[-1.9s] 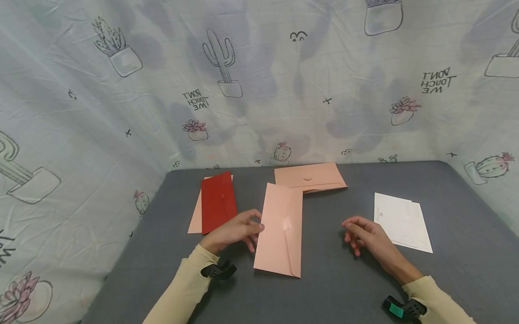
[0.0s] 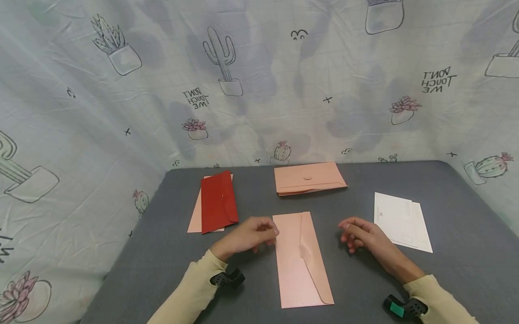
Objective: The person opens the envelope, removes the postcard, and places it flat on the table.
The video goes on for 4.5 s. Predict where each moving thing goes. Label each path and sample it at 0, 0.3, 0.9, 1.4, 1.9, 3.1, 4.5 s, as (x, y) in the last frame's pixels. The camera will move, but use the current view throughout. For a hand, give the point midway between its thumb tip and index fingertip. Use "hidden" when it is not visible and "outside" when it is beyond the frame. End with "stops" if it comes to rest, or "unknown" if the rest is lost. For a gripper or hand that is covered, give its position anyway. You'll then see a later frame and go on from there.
left hand: (276, 238) (284, 247) (290, 264) (296, 266) (294, 270) unknown
right hand: (339, 227) (339, 226) (328, 237) (305, 251) (298, 261) (300, 253) (313, 241)

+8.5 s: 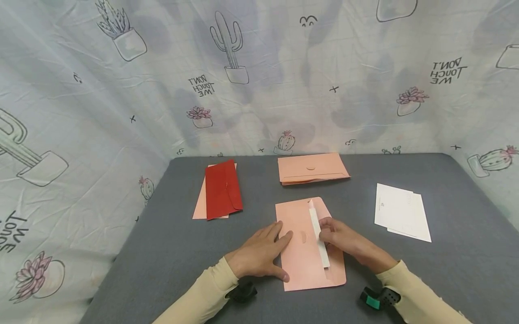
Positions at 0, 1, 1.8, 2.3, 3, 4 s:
right hand: (316, 234) (314, 230) (316, 225) (317, 227) (321, 225) (327, 220)

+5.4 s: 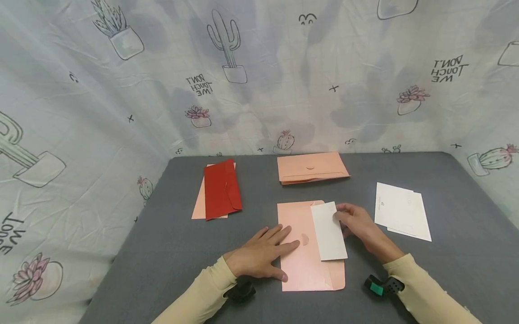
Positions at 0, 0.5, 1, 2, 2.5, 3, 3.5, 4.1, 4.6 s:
white postcard: (328, 231) (331, 231) (334, 229) (327, 221) (327, 219) (333, 214) (341, 208) (345, 206) (354, 203)
right hand: (333, 214) (337, 211) (340, 209) (337, 204) (338, 202) (344, 198) (352, 193) (358, 190) (366, 187)

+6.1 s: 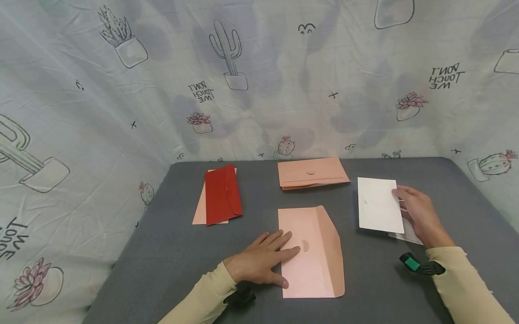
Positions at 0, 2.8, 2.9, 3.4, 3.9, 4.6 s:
white postcard: (379, 204) (414, 214) stops
right hand: (396, 188) (434, 202) (435, 202) (436, 202) (444, 192) (396, 184)

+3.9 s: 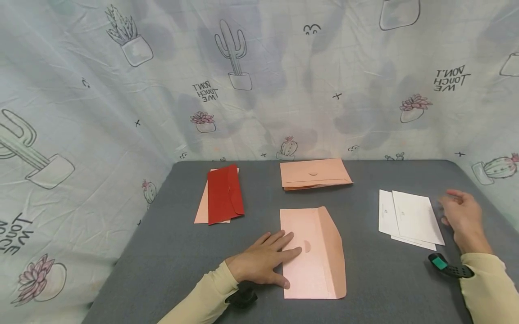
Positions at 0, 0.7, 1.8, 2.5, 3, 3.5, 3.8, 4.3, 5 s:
right hand: (448, 195) (399, 186) (343, 212) (331, 228) (329, 231) (329, 235) (329, 233) (330, 233) (338, 225)

